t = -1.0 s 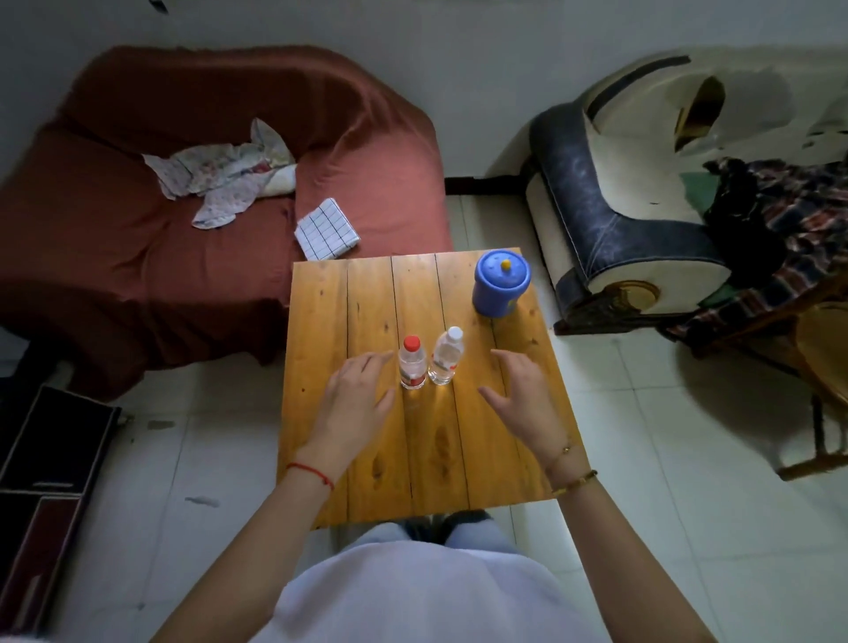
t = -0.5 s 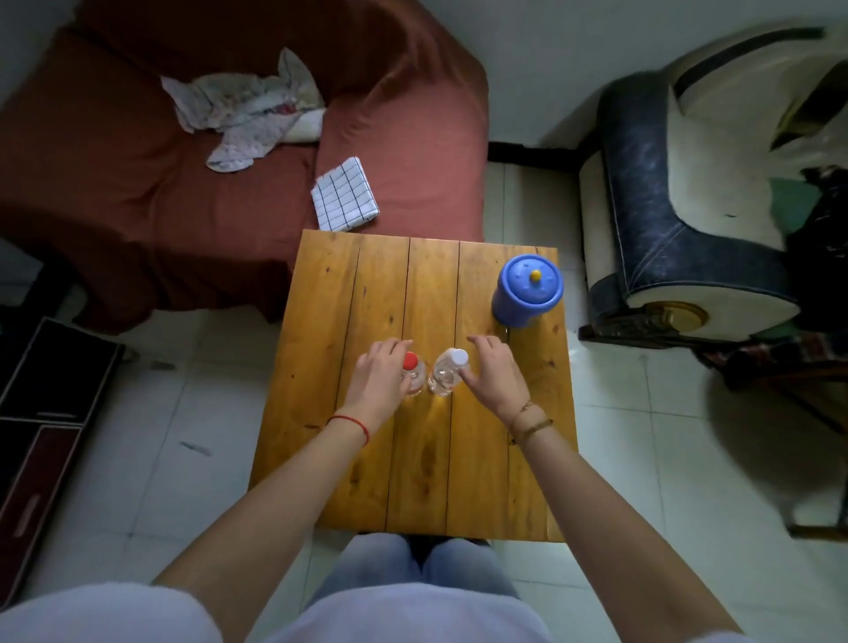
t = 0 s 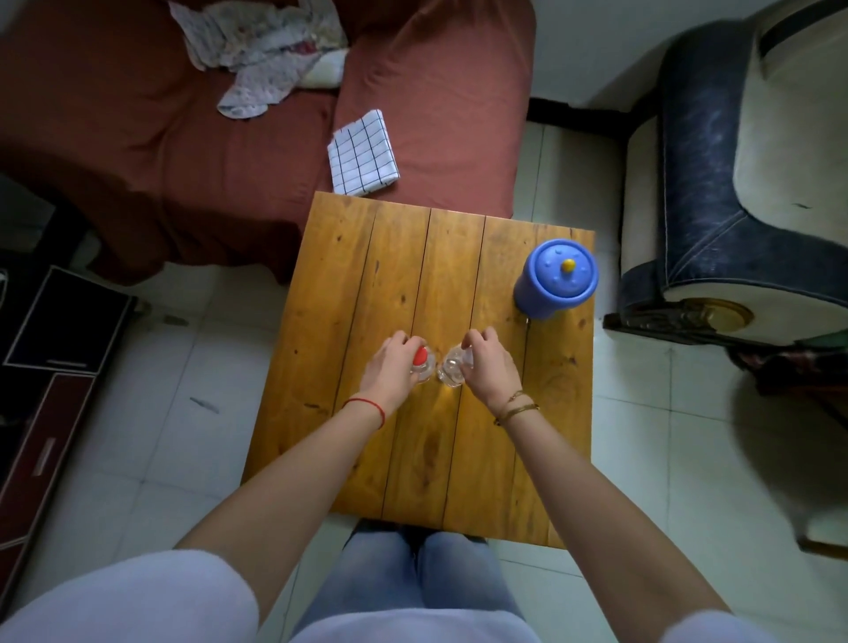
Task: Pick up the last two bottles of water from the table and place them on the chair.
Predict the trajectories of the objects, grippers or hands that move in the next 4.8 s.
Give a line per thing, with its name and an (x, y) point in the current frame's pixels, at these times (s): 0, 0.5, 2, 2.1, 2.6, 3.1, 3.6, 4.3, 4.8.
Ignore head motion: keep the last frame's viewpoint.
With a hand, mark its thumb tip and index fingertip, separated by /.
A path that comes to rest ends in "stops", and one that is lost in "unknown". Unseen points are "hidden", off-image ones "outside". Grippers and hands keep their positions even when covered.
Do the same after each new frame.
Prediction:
clear water bottle with red cap: (421, 363) (402, 388) outside outside outside outside outside outside outside
clear water bottle with white cap: (456, 366) (464, 384) outside outside outside outside outside outside outside
left hand: (420, 372)/(423, 341) (404, 405)/(401, 378) outside outside outside outside unknown
right hand: (460, 363)/(464, 347) (469, 386)/(469, 370) outside outside outside outside outside unknown

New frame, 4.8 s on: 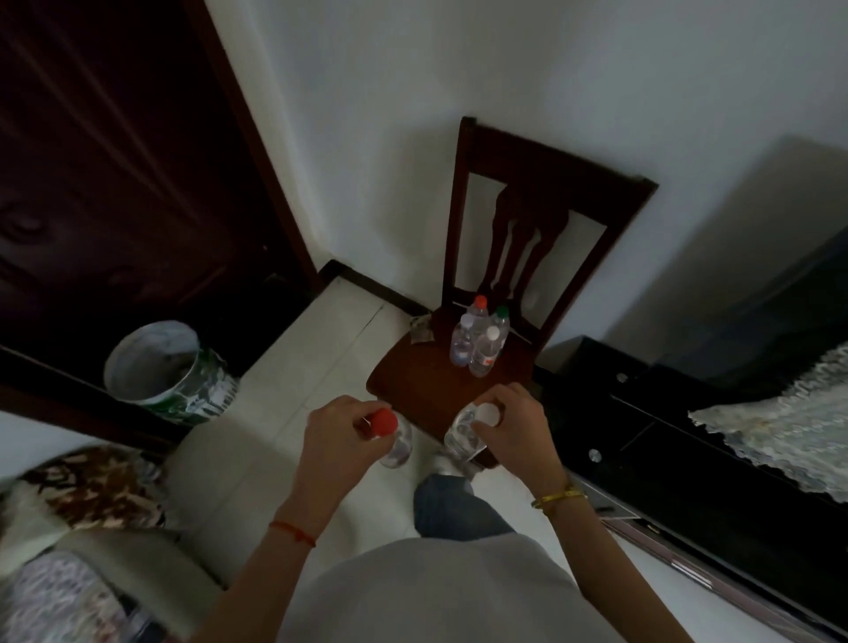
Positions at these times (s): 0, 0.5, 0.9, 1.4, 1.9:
clear water bottle with red cap: (392, 436) (423, 329) (438, 312) (447, 323) (455, 329)
clear water bottle with white cap: (469, 432) (474, 346) (468, 325) (473, 333) (474, 346)
left hand: (394, 438)/(391, 411) (429, 339)/(431, 319) (438, 321)/(448, 310) (444, 330)/(453, 324) (459, 333)/(460, 333)
right hand: (479, 425)/(479, 409) (475, 345)/(480, 332) (468, 323)/(475, 317) (470, 328)/(486, 328) (472, 341)/(482, 341)

